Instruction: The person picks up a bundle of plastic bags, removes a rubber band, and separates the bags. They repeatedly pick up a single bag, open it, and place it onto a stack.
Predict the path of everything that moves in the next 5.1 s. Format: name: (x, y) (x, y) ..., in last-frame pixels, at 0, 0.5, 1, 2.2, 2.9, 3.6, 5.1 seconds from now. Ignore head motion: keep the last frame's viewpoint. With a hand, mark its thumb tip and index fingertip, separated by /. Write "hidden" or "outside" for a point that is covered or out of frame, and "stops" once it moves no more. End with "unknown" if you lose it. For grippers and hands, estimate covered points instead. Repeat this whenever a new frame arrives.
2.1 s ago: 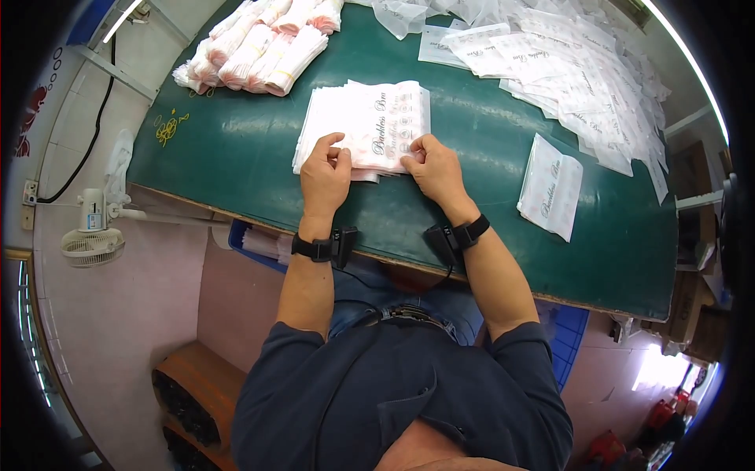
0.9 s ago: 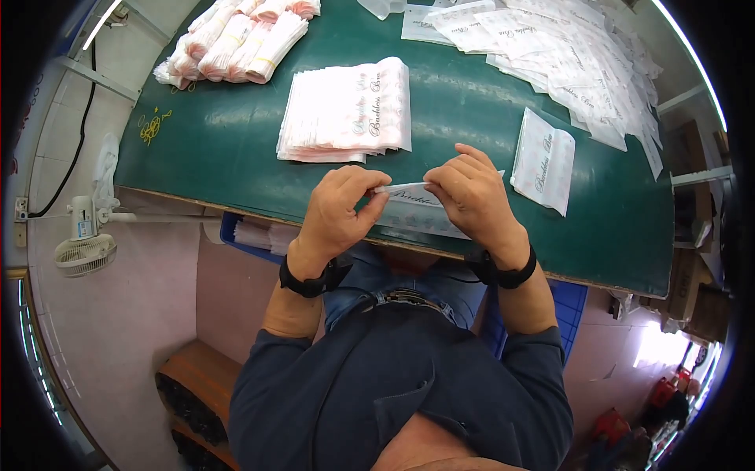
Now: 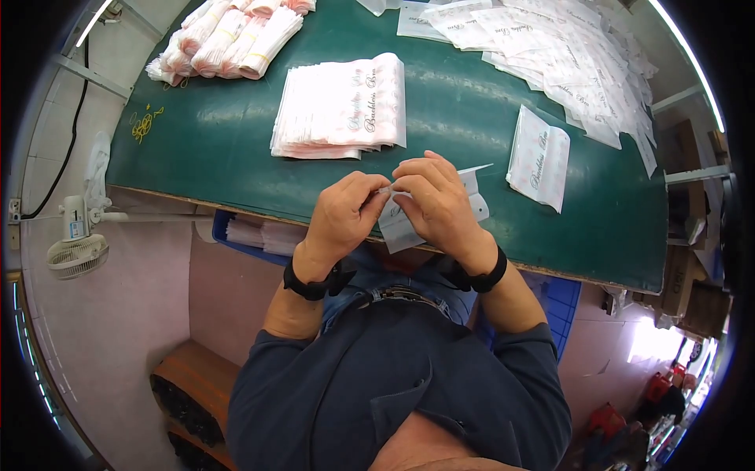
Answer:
translucent printed plastic bag: (431, 210) (411, 213) (417, 239) (416, 180) (541, 158) stops
left hand: (386, 193)/(386, 184) (375, 189)/(377, 172) (393, 249)/(398, 243) (374, 161)/(396, 147) (451, 194)/(453, 178) (445, 210)/(447, 195) (338, 131)/(328, 126)
right hand: (401, 195)/(402, 187) (450, 199)/(460, 190) (407, 190)/(420, 186) (448, 202)/(450, 203) (564, 162)/(567, 165) (517, 167)/(534, 141) (380, 154)/(381, 144)

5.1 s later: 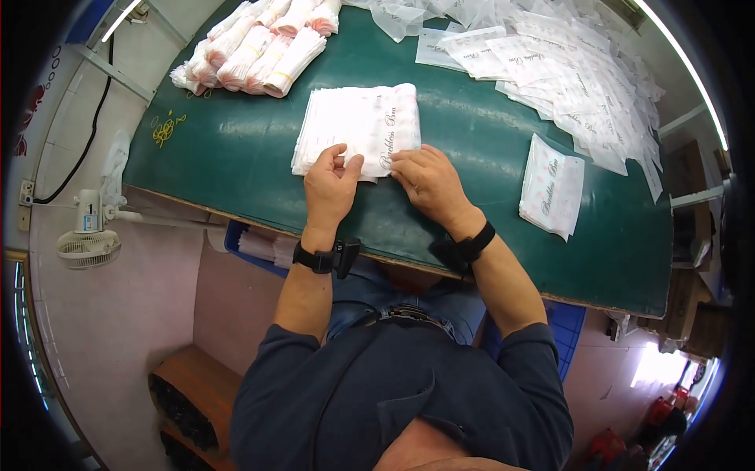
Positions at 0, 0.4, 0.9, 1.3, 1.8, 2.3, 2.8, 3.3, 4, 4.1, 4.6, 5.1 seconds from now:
translucent printed plastic bag: (370, 130) (420, 223) (433, 230) (435, 243) (422, 244) (420, 253) (419, 288) (392, 203) (454, 218) (490, 201) (552, 185) (551, 185)
left hand: (358, 156)/(349, 150) (386, 199)/(385, 191) (396, 219)/(395, 209) (398, 222)/(398, 213) (377, 223)/(374, 207) (404, 243)/(410, 230) (405, 320)/(430, 313) (381, 220)/(398, 191) (400, 194)/(401, 186) (433, 194)/(432, 188) (463, 229)/(463, 219) (464, 235)/(464, 222)
right hand: (396, 180)/(398, 171) (412, 195)/(414, 188) (419, 211)/(420, 207) (409, 223)/(411, 217) (454, 227)/(467, 222) (420, 217)/(427, 212) (397, 243)/(402, 236) (428, 245)/(432, 232) (497, 220)/(497, 224) (533, 212)/(531, 217) (573, 196)/(582, 196) (528, 191)/(539, 169)

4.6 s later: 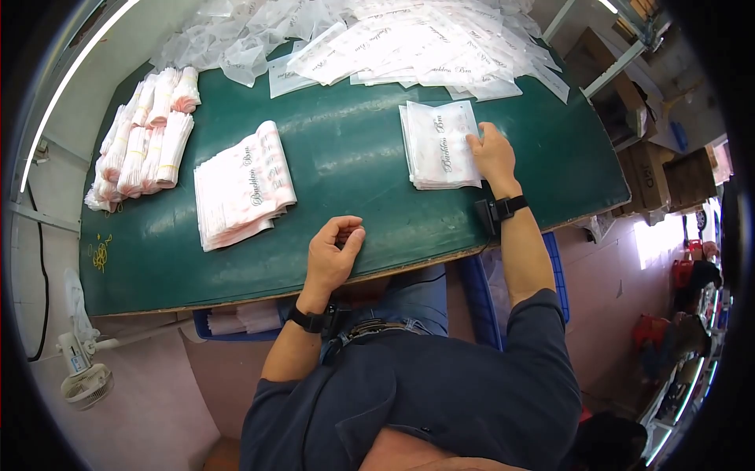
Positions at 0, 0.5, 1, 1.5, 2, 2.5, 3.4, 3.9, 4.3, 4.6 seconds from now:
translucent printed plastic bag: (245, 180) (245, 180) (245, 180) (245, 180) (245, 180) (250, 178) (326, 242) (328, 236) (335, 238) (338, 239)
left hand: (361, 231)/(358, 221) (364, 236)/(360, 223) (425, 200)/(417, 161) (388, 209)/(377, 171) (235, 217)/(218, 207) (232, 211)/(225, 204) (284, 240)/(280, 238) (290, 244)/(285, 237) stops
right hand: (467, 142)/(478, 136) (417, 162)/(419, 135) (421, 157)/(421, 134) (411, 161)/(408, 138) (283, 217)/(269, 197) (285, 212)/(272, 189) (323, 220)/(326, 217) (311, 236)/(296, 230) (308, 237)/(300, 234) (312, 237)/(304, 234)

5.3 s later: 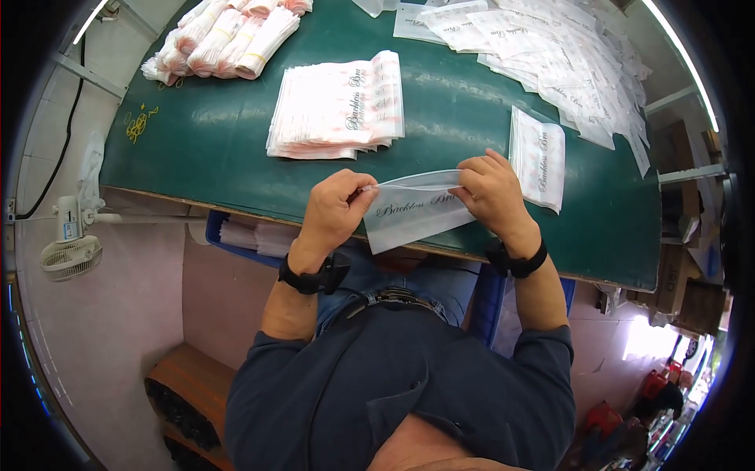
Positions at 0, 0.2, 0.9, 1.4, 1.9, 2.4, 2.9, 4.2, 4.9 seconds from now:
translucent printed plastic bag: (416, 210) (414, 209) (420, 250) (415, 267) (392, 182) (413, 192) (432, 171) (541, 157) (541, 157)
left hand: (372, 196)/(371, 184) (380, 188)/(379, 169) (398, 284)/(413, 276) (402, 303)/(424, 295) (386, 213)/(398, 181) (381, 179)/(402, 144) (390, 169)/(384, 141) (372, 162)/(364, 139) (327, 133)/(315, 112)
right hand: (457, 187)/(466, 183) (453, 196)/(460, 188) (394, 189)/(394, 179) (379, 208)/(382, 199) (422, 208)/(421, 194) (422, 227)/(423, 215) (464, 207)/(464, 215) (504, 154)/(511, 138) (379, 142)/(383, 121)

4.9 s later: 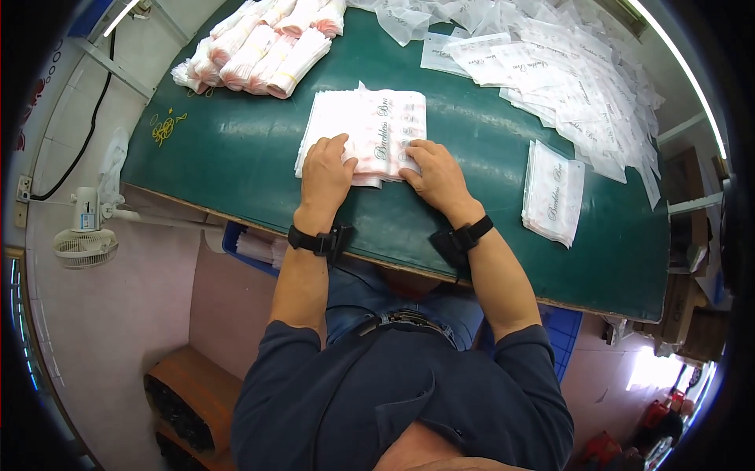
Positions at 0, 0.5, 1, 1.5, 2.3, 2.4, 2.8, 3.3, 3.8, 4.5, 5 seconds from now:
translucent printed plastic bag: (375, 132) (402, 147) (425, 221) (439, 231) (439, 236) (426, 233) (436, 245) (441, 268) (434, 250) (446, 250) (488, 207)
left hand: (355, 161)/(345, 139) (370, 158)/(364, 150) (399, 203)/(398, 198) (407, 212)/(406, 205) (407, 217)/(406, 211) (394, 219)/(393, 211) (424, 231)/(423, 210) (414, 288)/(426, 280) (419, 283)/(435, 257) (417, 236)/(440, 220) (439, 204)/(434, 176)
right hand: (404, 173)/(409, 152) (415, 158)/(422, 134) (437, 199)/(437, 194) (422, 213)/(421, 207) (426, 214)/(429, 210) (450, 209)/(456, 205) (457, 227)/(466, 220) (442, 227)/(442, 219) (472, 203)/(473, 194) (439, 268)/(442, 259) (518, 223)/(517, 230)

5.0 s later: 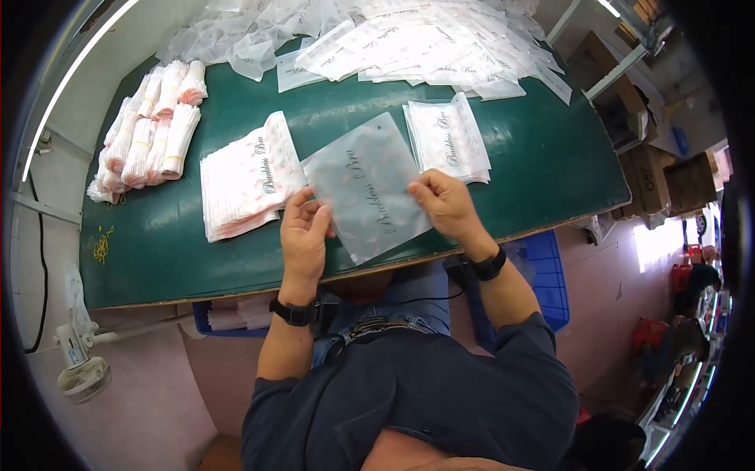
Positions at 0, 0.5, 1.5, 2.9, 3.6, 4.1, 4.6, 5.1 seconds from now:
translucent printed plastic bag: (368, 188) (449, 136) stops
translucent printed plastic bag: (252, 172) (252, 172) (252, 172) (258, 172) (327, 201) (342, 251) (349, 253) (356, 258)
left hand: (324, 208)/(311, 186) (440, 176)/(439, 151) (439, 198)/(440, 168) (253, 228)/(238, 218) (278, 229)/(287, 228) (302, 249)/(299, 246) (314, 247)/(311, 242) (319, 252)/(316, 246)
right hand: (407, 187)/(412, 194) (472, 141)/(481, 142) (443, 157)/(450, 128) (278, 170)/(286, 169) (357, 201)/(359, 192) (347, 215)/(343, 212) (326, 243)/(318, 240) (336, 248)/(337, 241)

